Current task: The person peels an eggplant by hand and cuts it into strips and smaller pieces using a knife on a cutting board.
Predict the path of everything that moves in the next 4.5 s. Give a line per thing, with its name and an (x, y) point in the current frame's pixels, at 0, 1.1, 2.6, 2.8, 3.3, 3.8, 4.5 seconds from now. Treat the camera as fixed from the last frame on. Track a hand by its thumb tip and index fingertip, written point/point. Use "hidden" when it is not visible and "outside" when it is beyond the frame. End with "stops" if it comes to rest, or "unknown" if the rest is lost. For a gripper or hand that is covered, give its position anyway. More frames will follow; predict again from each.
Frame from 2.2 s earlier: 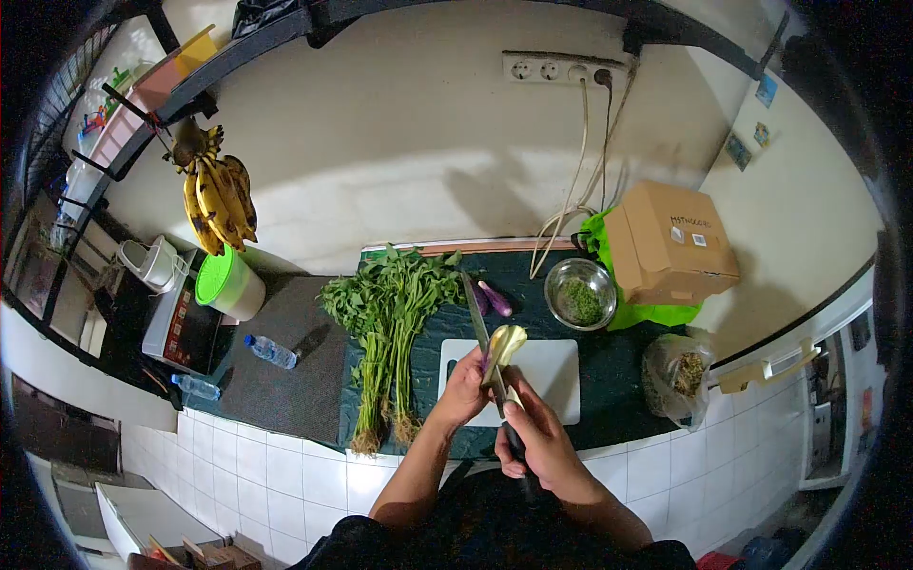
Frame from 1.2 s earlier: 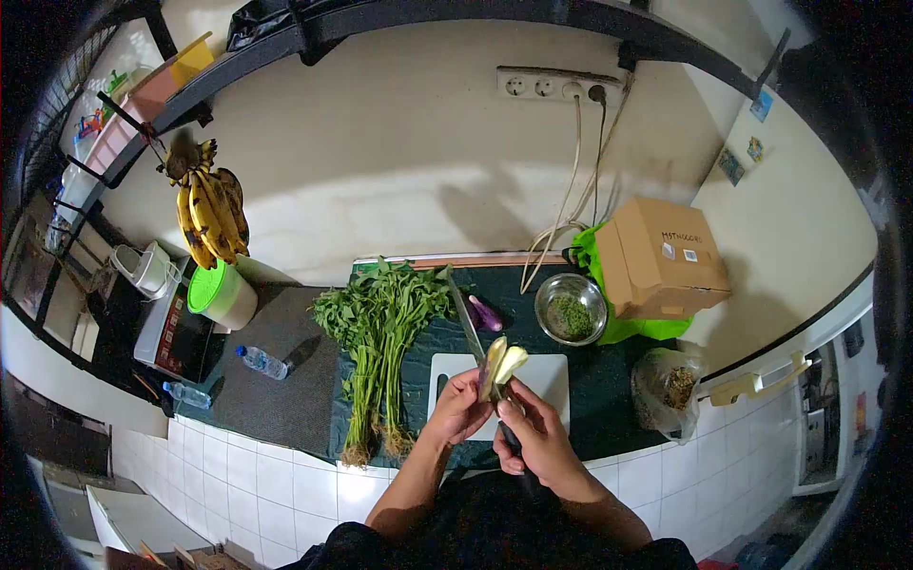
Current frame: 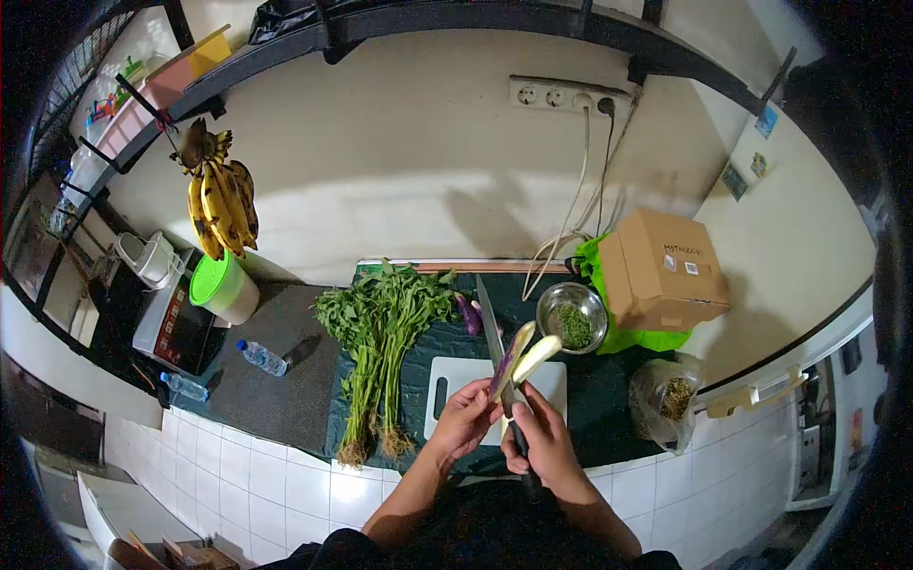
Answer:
kitchen knife with black handle: (504, 382) (503, 396) (489, 396) (491, 398) (507, 389) (508, 395) (521, 420)
long cut piece of eggplant: (508, 363) (503, 357) (465, 353) (473, 354) (455, 354) (445, 362) (473, 401)
pale eggplant strip: (535, 358) (532, 360) (499, 356) (509, 348) (541, 342) (552, 360) (537, 385)
left hand: (481, 392)/(498, 382) (494, 408)/(494, 392) (484, 398)/(481, 387) (488, 397)/(483, 388) (487, 394)/(487, 387) (478, 397)/(486, 397) (473, 421)/(476, 426)
right hand: (518, 405)/(512, 380) (510, 413)/(509, 390) (493, 419)/(495, 394) (494, 418)/(495, 394) (521, 404)/(509, 422) (527, 407)/(505, 427) (527, 419)/(527, 429)

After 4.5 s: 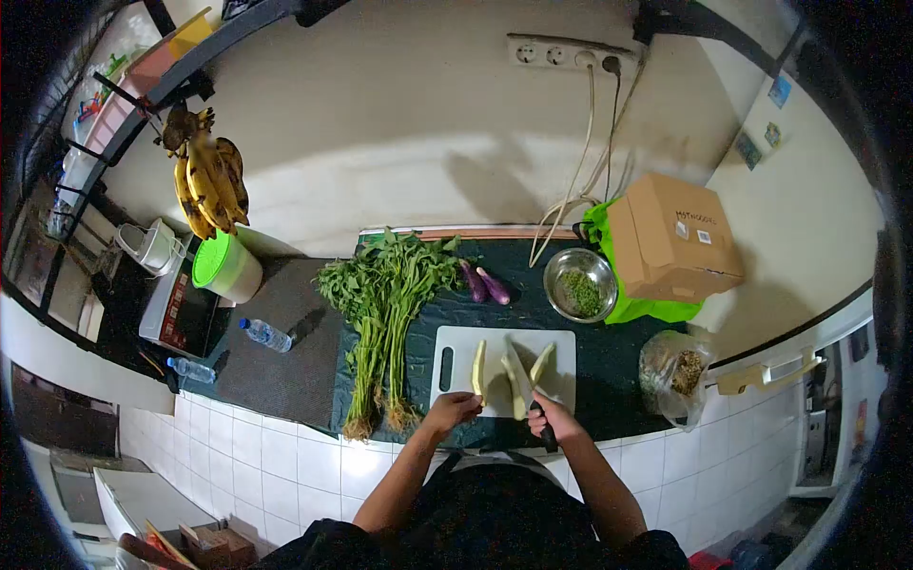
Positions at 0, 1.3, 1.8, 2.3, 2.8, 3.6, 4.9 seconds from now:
kitchen knife with black handle: (528, 392) (551, 433) (521, 422) (499, 413) (492, 407) (490, 394) (563, 385)
left hand: (478, 393)/(481, 398) (482, 380)/(484, 371) (470, 381)/(469, 371) (463, 389)/(467, 372) (460, 388)/(461, 377) (462, 387)/(461, 380) (534, 368)/(543, 354)
right hand: (534, 391)/(534, 401) (544, 441)/(549, 439) (523, 439)/(536, 438) (496, 432)/(512, 433) (491, 425)/(506, 429) (489, 418)/(490, 421) (560, 401)/(571, 407)

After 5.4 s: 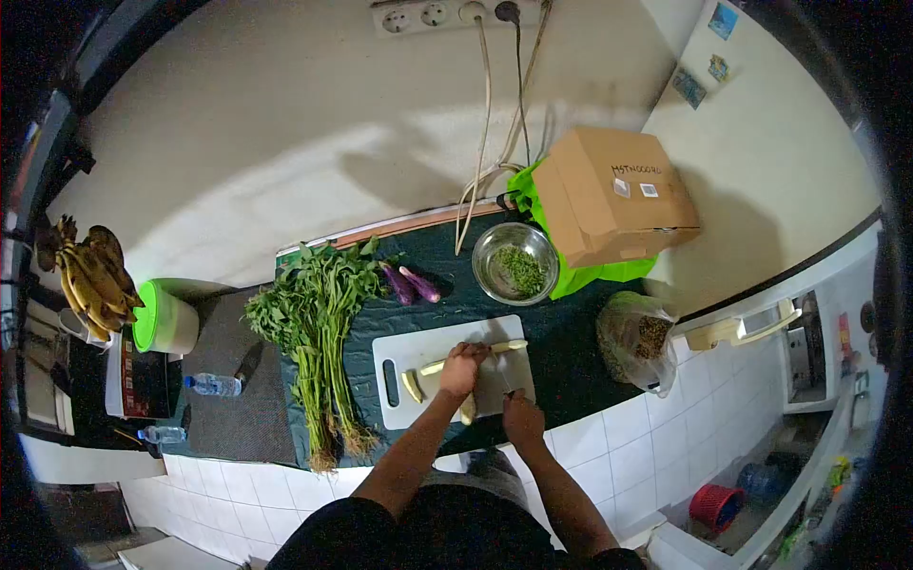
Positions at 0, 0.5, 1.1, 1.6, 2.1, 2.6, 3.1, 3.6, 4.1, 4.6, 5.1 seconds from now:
kitchen knife with black handle: (502, 380) (491, 373) (492, 387) (484, 401) (455, 363) (385, 406) (377, 440) (378, 452) (368, 462) (365, 458) (364, 477)
pale eggplant strip: (494, 348) (490, 346) (466, 358) stops
purple-skinned eggplant half: (468, 399) (468, 399) (462, 383) (440, 383) (431, 437) (381, 450) (377, 477) (372, 492) (370, 500) (362, 497) (383, 511)
left hand: (476, 364)/(486, 347) (473, 365)/(484, 350) (478, 402)/(447, 375) (452, 411)/(446, 380) (414, 435)/(452, 410) (358, 422)/(395, 396) (363, 469)/(410, 429) (364, 486)/(401, 438) (366, 501)/(390, 438) (365, 497)/(379, 442) (385, 508)/(395, 472)
right hand: (506, 399)/(519, 398) (495, 390)/(500, 387) (497, 408)/(509, 412) (502, 428)/(511, 429) (469, 411)/(455, 398) (433, 472)/(417, 419) (434, 530)/(411, 445) (436, 549)/(410, 455) (433, 562)/(404, 459) (430, 532)/(403, 462) (440, 552)/(412, 483)

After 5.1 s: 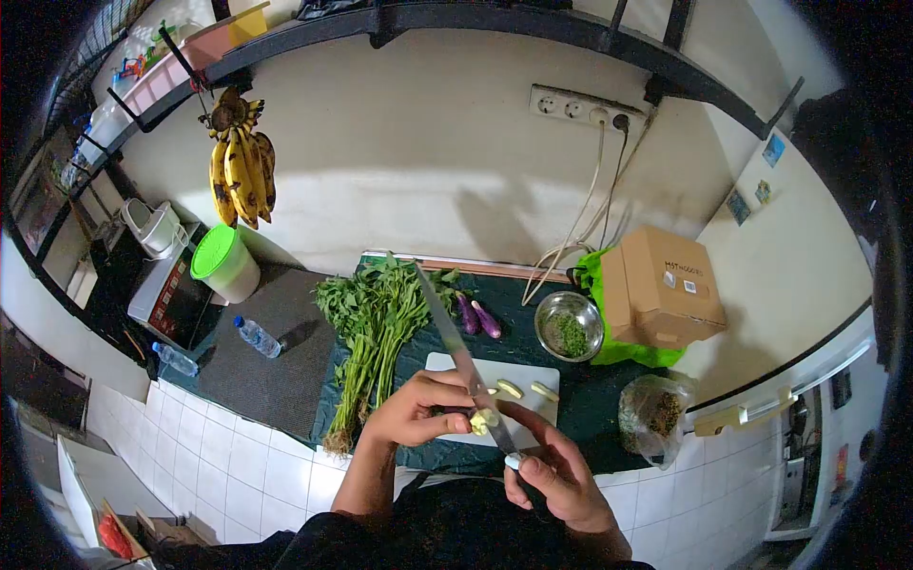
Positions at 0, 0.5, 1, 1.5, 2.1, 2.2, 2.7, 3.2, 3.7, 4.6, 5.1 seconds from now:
kitchen knife with black handle: (476, 388) (484, 386) (478, 383) (477, 382) (465, 406) (465, 407) (464, 413) (469, 416) (489, 408) (494, 411) (481, 409)
purple-skinned eggplant half: (479, 420) (481, 416) (478, 420) (476, 414) (476, 439) (478, 442) (477, 452) (486, 460) (495, 451) (504, 462) (502, 467)
left hand: (469, 430)/(482, 408) (476, 427)/(485, 406) (471, 435)/(480, 413) (466, 430)/(481, 396) (461, 461)/(479, 423) (462, 463)/(481, 427) (449, 462)/(475, 425) (458, 474)/(485, 437) (465, 439)/(485, 408) (464, 448)/(492, 414) (455, 446)/(487, 424)
right hand: (522, 458)/(503, 408) (517, 453)/(497, 405) (508, 444)/(490, 405) (507, 442)/(495, 399) (498, 468)/(484, 425) (498, 472)/(485, 428) (496, 484)/(484, 429) (494, 477)/(486, 431) (497, 473)/(502, 418) (522, 449)/(501, 421) (505, 464)/(489, 424)

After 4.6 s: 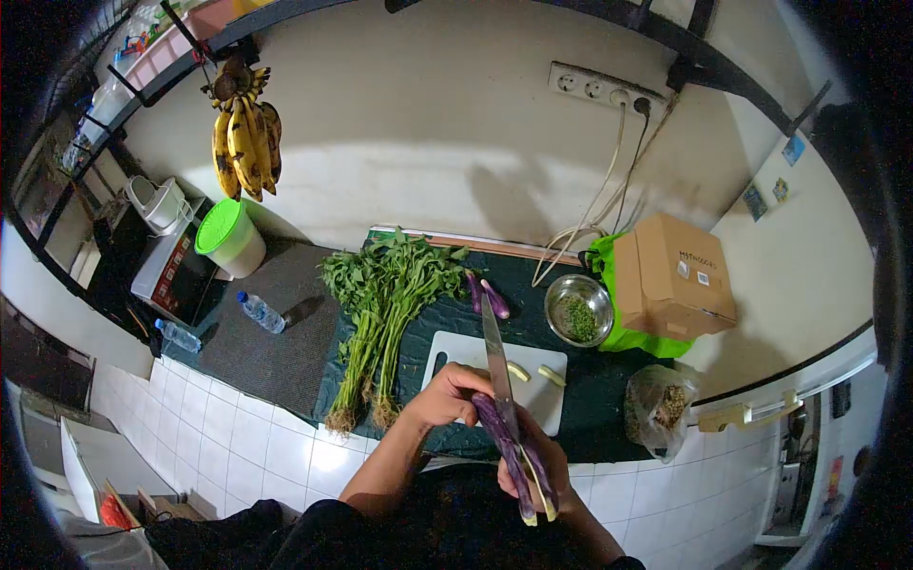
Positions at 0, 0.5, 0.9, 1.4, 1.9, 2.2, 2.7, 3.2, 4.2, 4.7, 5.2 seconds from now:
kitchen knife with black handle: (504, 396) (491, 394) (493, 391) (494, 378) (487, 391) (501, 389) (669, 394) (602, 435) (574, 441) (541, 422) (534, 415)
purple-skinned eggplant half: (511, 450) (509, 456) (509, 458) (496, 416) (498, 416) (497, 416) (446, 381) (504, 375) (527, 400) stops
left hand: (471, 434)/(501, 399) (461, 433)/(495, 409) (474, 437)/(494, 415) (501, 437)/(508, 406) (483, 438)/(489, 420) (486, 436)/(495, 410) (450, 399)/(446, 381) (508, 386)/(506, 369) (525, 395)/(524, 385) (525, 409)/(531, 404) (516, 412)/(531, 404)
right hand: (531, 438)/(509, 407) (513, 453)/(497, 410) (497, 449)/(500, 409) (506, 427)/(542, 369) (502, 430)/(523, 381) (512, 429)/(529, 387) (659, 422)/(679, 402) (595, 463)/(624, 443) (572, 470)/(583, 458) (537, 452)/(546, 452) (526, 442)/(535, 436)

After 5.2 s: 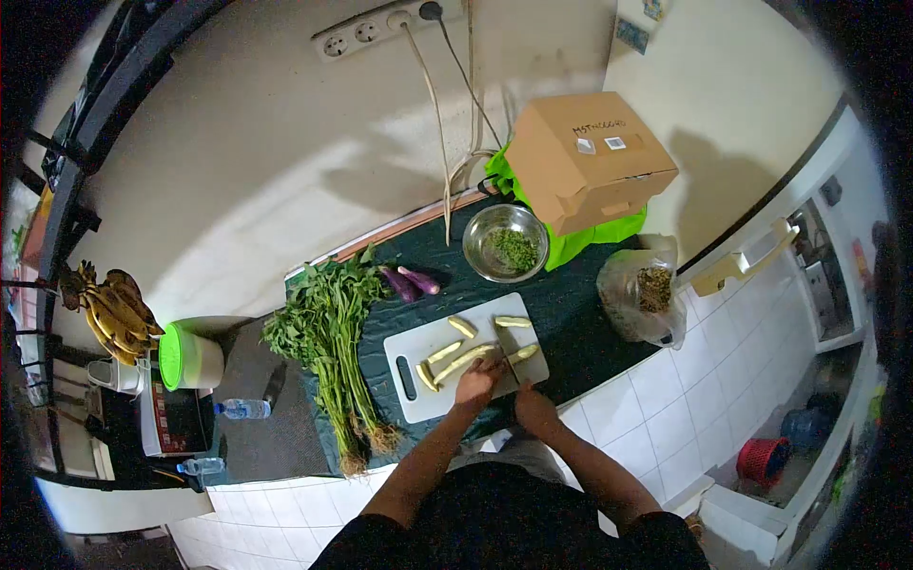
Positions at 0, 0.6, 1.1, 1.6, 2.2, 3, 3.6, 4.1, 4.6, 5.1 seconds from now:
kitchen knife with black handle: (514, 370) (516, 364) (532, 381) (513, 401) (509, 404) (498, 391) (499, 387) (519, 401) (549, 357) (493, 376)
long cut piece of eggplant: (442, 353) (442, 353) (442, 353) (442, 353) (442, 353) (442, 353) (442, 353) (442, 353) (442, 353) (439, 375)
purple-skinned eggplant half: (494, 362) (485, 363) (470, 355) (481, 376) (479, 377) (472, 375) (457, 377) stops
left hand: (492, 379)/(503, 363) (491, 385)/(496, 366) (475, 370)/(471, 350) (477, 392)/(478, 376) (471, 392)/(473, 381) (474, 388)/(470, 382) (458, 381)/(452, 366) (438, 368)/(433, 356) (427, 386)/(415, 374) (434, 389)/(427, 371)
right hand: (519, 401)/(526, 390) (518, 390)/(530, 375) (544, 416)/(556, 404) (521, 422)/(534, 419) (515, 429)/(529, 424) (517, 415)/(522, 406) (519, 412)/(531, 403) (546, 424)/(557, 414) (557, 391)/(565, 375) (494, 403)/(503, 379)

